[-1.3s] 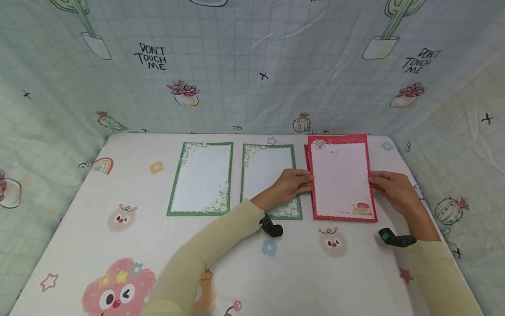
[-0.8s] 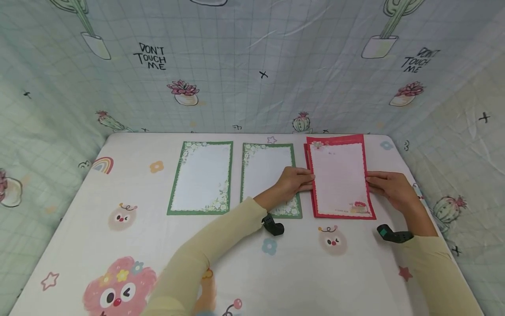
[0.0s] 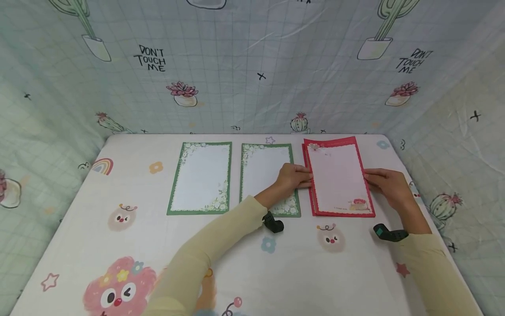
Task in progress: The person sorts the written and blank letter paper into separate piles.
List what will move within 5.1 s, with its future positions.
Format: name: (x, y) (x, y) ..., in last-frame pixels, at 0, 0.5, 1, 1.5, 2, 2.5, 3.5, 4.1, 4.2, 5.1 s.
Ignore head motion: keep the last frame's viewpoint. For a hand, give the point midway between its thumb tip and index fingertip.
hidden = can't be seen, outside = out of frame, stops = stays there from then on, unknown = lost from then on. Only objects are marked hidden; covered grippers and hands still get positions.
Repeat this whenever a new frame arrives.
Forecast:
left hand: (311, 174) (310, 175) (306, 181) (292, 170) (246, 168) (234, 171) (239, 173) stops
right hand: (365, 171) (365, 172) (362, 173) (368, 171) (340, 174) (310, 181) (296, 180) (295, 178) (294, 177) (294, 173)

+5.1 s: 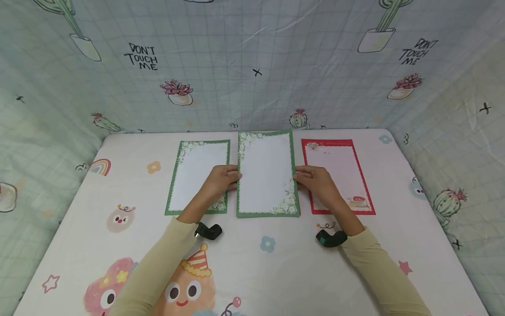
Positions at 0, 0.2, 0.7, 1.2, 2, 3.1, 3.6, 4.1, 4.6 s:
green-bordered letter paper: (267, 174) (267, 173) (266, 171) (258, 170) (247, 169) (221, 171) (219, 171) (215, 170) (213, 173)
left hand: (237, 170) (236, 170) (235, 170) (228, 171) (215, 172) (190, 173) (189, 173) (186, 173) (184, 175)
right hand: (293, 171) (293, 171) (292, 172) (286, 171) (274, 169) (248, 172) (246, 172) (243, 172) (241, 175)

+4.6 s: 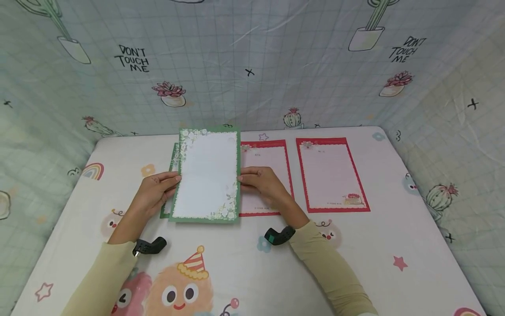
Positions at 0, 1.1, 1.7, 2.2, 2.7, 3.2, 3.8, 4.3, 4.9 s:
green-bordered letter paper: (208, 174) (198, 173) (193, 173) stops
left hand: (178, 177) (168, 176) (163, 177) (167, 174) (168, 174) (162, 178) (162, 171) (194, 175) (229, 179)
right hand: (236, 176) (225, 171) (220, 175) (222, 176) (221, 175) (220, 178) (236, 175) (288, 173) (290, 176)

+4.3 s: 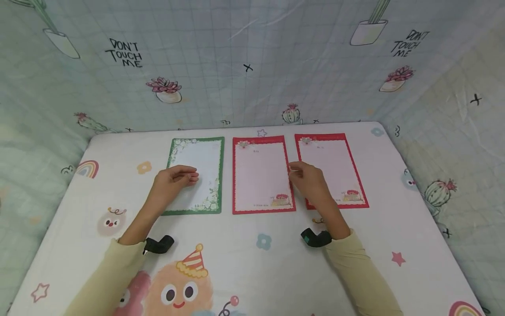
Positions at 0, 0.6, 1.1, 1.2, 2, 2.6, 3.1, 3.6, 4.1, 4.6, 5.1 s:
red-bordered letter paper: (263, 174) (263, 174) (262, 175) (262, 175) (262, 175) (262, 177) (262, 174) (262, 171) (266, 170) (271, 169) (274, 169)
left hand: (192, 174) (228, 178) (230, 176) (230, 177) (231, 174) (234, 174) (233, 172) (234, 173) (238, 173) (242, 172) (245, 173)
right hand: (288, 170) (290, 174) (289, 175) (289, 175) (289, 176) (286, 174) (287, 171) (287, 171) (292, 171) (297, 171) (301, 170)

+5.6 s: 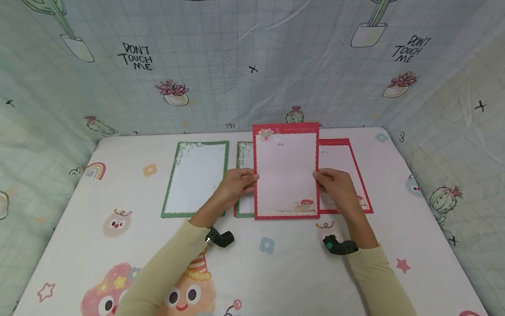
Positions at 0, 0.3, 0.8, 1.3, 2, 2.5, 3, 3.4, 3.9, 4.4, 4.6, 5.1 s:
red-bordered letter paper: (286, 170) (295, 168) (303, 165) (302, 163) (317, 164) (332, 169) (339, 174) (340, 173) (334, 173) stops
left hand: (258, 176) (266, 174) (274, 170) (275, 170) (290, 169) (301, 174) (306, 176) (308, 174) (304, 170) (302, 170) stops
right hand: (315, 172) (323, 168) (333, 167) (332, 162) (350, 164) (363, 169) (370, 174) (368, 171) (363, 170) stops

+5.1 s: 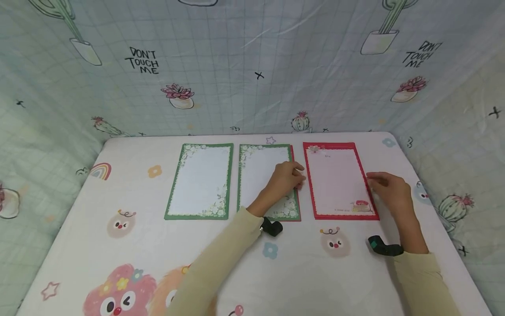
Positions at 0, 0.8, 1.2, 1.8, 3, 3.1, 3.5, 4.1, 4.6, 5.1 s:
green-bordered letter paper: (267, 181) (267, 181) (267, 181) (267, 181) (273, 182) (274, 183) (273, 179) (269, 172) (264, 171) (256, 171)
left hand: (304, 174) (238, 172) (236, 174) (238, 175) (244, 178) (246, 177) (243, 174) (238, 172) (231, 171) (224, 172)
right hand: (369, 177) (317, 180) (302, 181) (299, 181) (298, 179) (297, 179) (299, 178) (297, 173) (290, 173) (283, 172)

